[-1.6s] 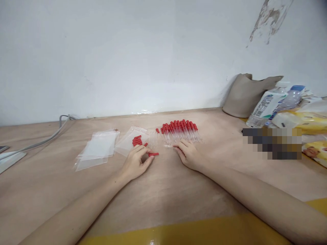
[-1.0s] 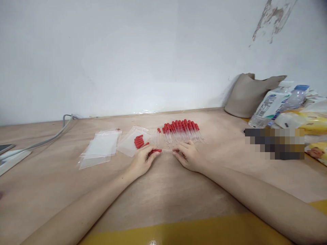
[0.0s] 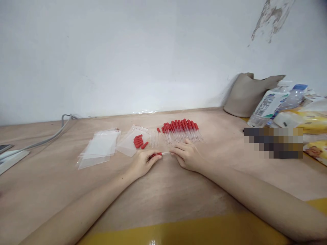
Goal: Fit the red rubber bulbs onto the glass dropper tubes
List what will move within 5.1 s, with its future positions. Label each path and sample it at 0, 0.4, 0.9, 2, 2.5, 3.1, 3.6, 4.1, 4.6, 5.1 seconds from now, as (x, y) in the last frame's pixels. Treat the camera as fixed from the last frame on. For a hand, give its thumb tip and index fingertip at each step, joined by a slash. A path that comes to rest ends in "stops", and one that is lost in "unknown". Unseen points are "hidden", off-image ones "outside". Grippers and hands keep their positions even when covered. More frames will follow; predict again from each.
red rubber bulb: (157, 154) (157, 156) (158, 157) (177, 129) hidden hidden hidden hidden hidden hidden
red rubber bulb: (145, 145) (145, 145) (145, 145) (144, 145) (143, 145) (147, 147) (155, 153) (155, 152) (156, 155) (156, 154)
glass dropper tube: hidden hidden hidden hidden (160, 140) (164, 139) (170, 150) (168, 153) stops
left hand: (160, 157)/(161, 155) (161, 157)/(162, 155) (162, 160)/(163, 156) (145, 145)/(144, 144) (146, 146)/(144, 145) (149, 148)/(149, 146) (155, 154)/(157, 152) (159, 154)/(160, 151) (159, 156)/(162, 157) (160, 158)/(161, 153)
right hand: (174, 152)/(171, 153) (173, 153)/(172, 156) (170, 156)/(170, 158) (172, 129)/(176, 135) (160, 135)/(163, 137) (166, 141)/(167, 140) (175, 152)/(171, 152) (173, 155)/(169, 155) (172, 155)/(168, 157) (172, 155)/(168, 154)

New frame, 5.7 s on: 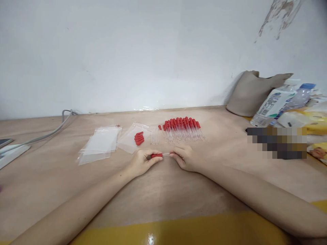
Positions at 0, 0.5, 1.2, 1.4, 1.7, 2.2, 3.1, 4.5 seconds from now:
red rubber bulb: (157, 156) (158, 155) (161, 132) (161, 124) stops
glass dropper tube: (169, 154) (168, 155) (169, 139) (166, 132) hidden hidden hidden hidden
red rubber bulb: (140, 142) (140, 142) (140, 142) (140, 141) (139, 140) (138, 141) (154, 153) (156, 151)
glass dropper tube: hidden hidden hidden hidden hidden (159, 136) (170, 150) (168, 149)
left hand: (162, 158)/(162, 154) (162, 159)/(163, 155) (150, 145)/(149, 137) (142, 141)/(141, 137) (142, 142)/(141, 139) (142, 141)/(141, 139) (158, 154)/(160, 155) (159, 154)/(161, 148)
right hand: (172, 154)/(171, 157) (170, 154)/(168, 158) (169, 142)/(169, 146) (165, 130)/(168, 135) (163, 130)/(167, 133) (160, 134)/(161, 137) (174, 150)/(176, 152) (173, 152)/(171, 151)

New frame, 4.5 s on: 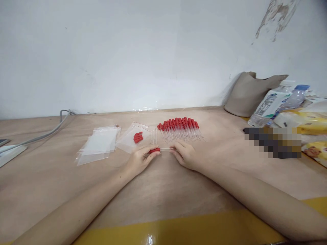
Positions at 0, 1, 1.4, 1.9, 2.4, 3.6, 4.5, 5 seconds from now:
red rubber bulb: (155, 150) (157, 153) (157, 152) (178, 126) hidden hidden hidden hidden
red rubber bulb: (138, 140) (138, 140) (138, 140) (138, 140) (138, 140) (150, 145) (157, 150) (160, 157)
left hand: (159, 154)/(160, 148) (159, 156)/(160, 152) (159, 155)/(159, 144) (156, 153)/(157, 149) (157, 153)/(157, 151) (149, 147)/(152, 143) (159, 153)/(160, 151) (162, 159)/(165, 159)
right hand: (172, 152)/(170, 151) (172, 153)/(170, 155) (172, 152)/(171, 154) (175, 127)/(177, 132) (172, 128)/(177, 133) (169, 156)/(174, 151) (172, 151)/(172, 153) (173, 154)/(171, 157)

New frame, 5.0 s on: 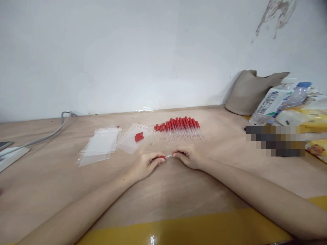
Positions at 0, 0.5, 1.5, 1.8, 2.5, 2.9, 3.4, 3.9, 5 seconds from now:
red rubber bulb: (161, 157) (159, 153) (159, 157) (160, 156) (163, 123) (163, 123) hidden hidden hidden
glass dropper tube: (171, 156) (170, 153) (169, 156) (169, 155) (167, 131) hidden hidden hidden hidden
red rubber bulb: (139, 139) (139, 139) (139, 139) (139, 139) (139, 139) (138, 140) (137, 139) (153, 149) (158, 156)
glass dropper tube: hidden hidden hidden hidden hidden (157, 136) (162, 140) (171, 150) (170, 155)
left hand: (163, 159)/(166, 159) (161, 155)/(163, 152) (163, 159)/(165, 156) (164, 158)/(166, 155) (141, 140)/(142, 136) (141, 140)/(143, 139) (140, 139)/(138, 141) (151, 150)/(154, 146) (161, 157)/(163, 157)
right hand: (174, 154)/(172, 157) (174, 153)/(172, 155) (169, 156)/(170, 160) (169, 155)/(170, 159) (165, 129)/(167, 132) (158, 131)/(161, 133) (163, 142)/(164, 145) (173, 151)/(177, 151) (172, 154)/(169, 157)

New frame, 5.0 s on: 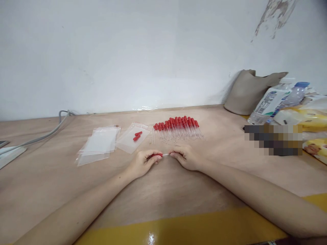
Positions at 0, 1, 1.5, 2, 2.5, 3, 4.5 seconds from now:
red rubber bulb: (158, 155) (157, 155) (158, 156) (159, 144) (166, 125) hidden hidden
red rubber bulb: (136, 138) (136, 138) (136, 138) (137, 139) (137, 140) (138, 139) (155, 149)
glass dropper tube: hidden hidden hidden hidden (154, 137) (154, 137) (171, 149)
left hand: (160, 157)/(163, 156) (162, 157)/(162, 154) (162, 158)/(164, 155) (150, 146)/(150, 138) (141, 140)/(142, 136) (140, 140)/(142, 141) (158, 151)/(159, 150)
right hand: (172, 153)/(168, 157) (172, 153)/(171, 154) (170, 153)/(172, 158) (169, 149)/(169, 154) (166, 128)/(168, 130) (156, 134)/(157, 137) (175, 148)/(177, 149)

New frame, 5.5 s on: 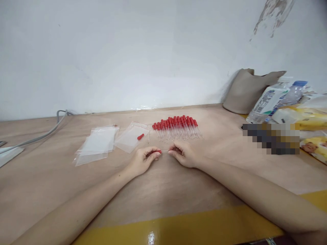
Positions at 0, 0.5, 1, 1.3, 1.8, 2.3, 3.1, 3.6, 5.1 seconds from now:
red rubber bulb: (156, 152) (156, 151) (157, 153) (156, 153) (156, 151) (163, 122) hidden hidden hidden
glass dropper tube: (168, 151) (168, 151) (168, 151) (167, 152) (166, 151) (168, 130) hidden hidden hidden
red rubber bulb: (141, 137) (141, 137) (141, 137) (141, 137) (141, 137) (140, 137) (140, 137) (141, 138) (156, 148)
glass dropper tube: hidden hidden hidden hidden hidden (150, 137) (151, 137) (163, 146) (167, 148)
left hand: (159, 153)/(161, 153) (160, 155)/(161, 150) (160, 156)/(161, 153) (160, 156)/(161, 153) (159, 155)/(161, 151) (145, 141)/(143, 135) (146, 143)/(146, 138) (143, 141)/(145, 140) (158, 150)/(160, 148)
right hand: (171, 152)/(171, 153) (171, 152)/(170, 151) (171, 151)/(171, 152) (169, 152)/(169, 154) (167, 152)/(169, 155) (167, 128)/(169, 134) (152, 132)/(156, 133) (162, 149)/(166, 150) (171, 150)/(168, 149)

